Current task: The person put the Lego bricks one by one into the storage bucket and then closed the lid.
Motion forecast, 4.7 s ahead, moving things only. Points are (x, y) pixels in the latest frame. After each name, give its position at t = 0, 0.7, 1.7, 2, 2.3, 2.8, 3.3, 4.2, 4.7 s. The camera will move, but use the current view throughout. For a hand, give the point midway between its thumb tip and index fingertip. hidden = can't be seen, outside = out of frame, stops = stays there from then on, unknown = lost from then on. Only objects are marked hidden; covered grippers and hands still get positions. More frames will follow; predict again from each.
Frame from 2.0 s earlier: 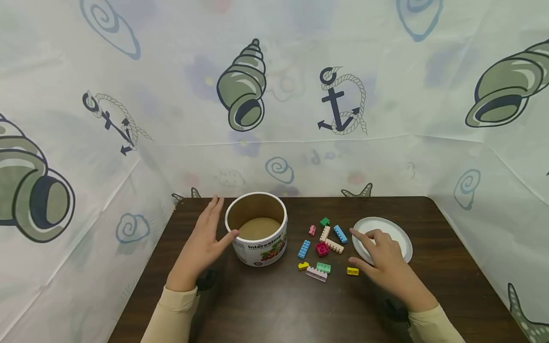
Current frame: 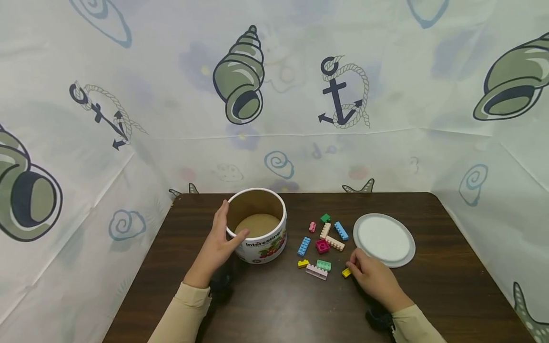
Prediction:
yellow Lego brick: (347, 272) (350, 265) (287, 202) (270, 196) (242, 236) stops
right hand: (342, 264) (334, 263) (278, 200) (263, 194) (260, 198) (275, 207) (312, 231) (333, 242) (331, 242)

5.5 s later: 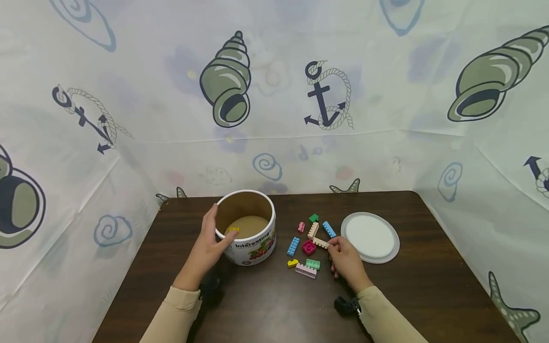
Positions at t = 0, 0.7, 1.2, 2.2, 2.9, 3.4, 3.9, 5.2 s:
long cream Lego brick: (322, 243) (328, 244) (323, 245) (319, 221) (276, 194) (257, 204) (242, 236) (242, 236)
right hand: (319, 245) (327, 243) (322, 240) (317, 220) (276, 191) (257, 197) (261, 199) (312, 218)

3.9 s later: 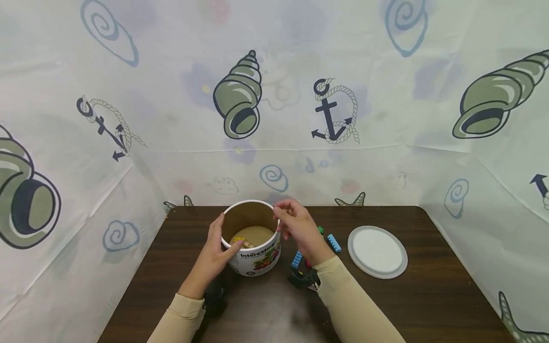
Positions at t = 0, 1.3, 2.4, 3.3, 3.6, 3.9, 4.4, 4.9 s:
right hand: (268, 208) (317, 228) (327, 243) (328, 247) (326, 245) (328, 242) stops

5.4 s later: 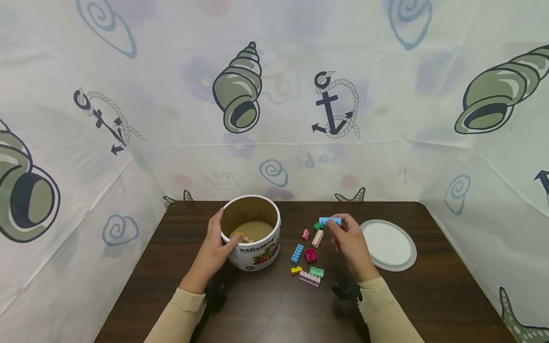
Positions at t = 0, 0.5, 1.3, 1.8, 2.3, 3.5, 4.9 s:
long blue Lego brick: (330, 221) (293, 201) (255, 237) hidden hidden hidden hidden
right hand: (321, 220) (287, 199) (254, 204) (261, 212) (271, 223) (302, 243) (308, 255)

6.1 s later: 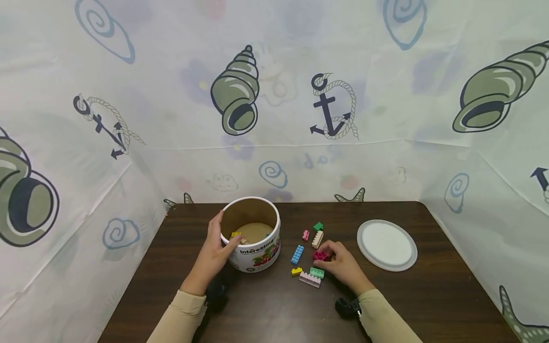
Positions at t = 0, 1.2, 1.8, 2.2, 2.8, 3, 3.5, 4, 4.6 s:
magenta square Lego brick: (321, 255) (328, 247) (332, 242) (320, 223) (275, 210) (268, 215) (267, 211) (244, 232) (244, 232)
right hand: (309, 257) (316, 245) (320, 239) (311, 223) (270, 210) (263, 215) stops

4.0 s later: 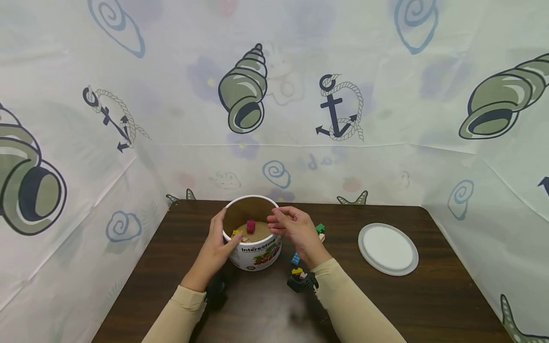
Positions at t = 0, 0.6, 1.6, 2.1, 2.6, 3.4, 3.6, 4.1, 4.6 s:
right hand: (266, 212) (266, 214) (285, 229) (306, 241) (318, 255) (310, 265) stops

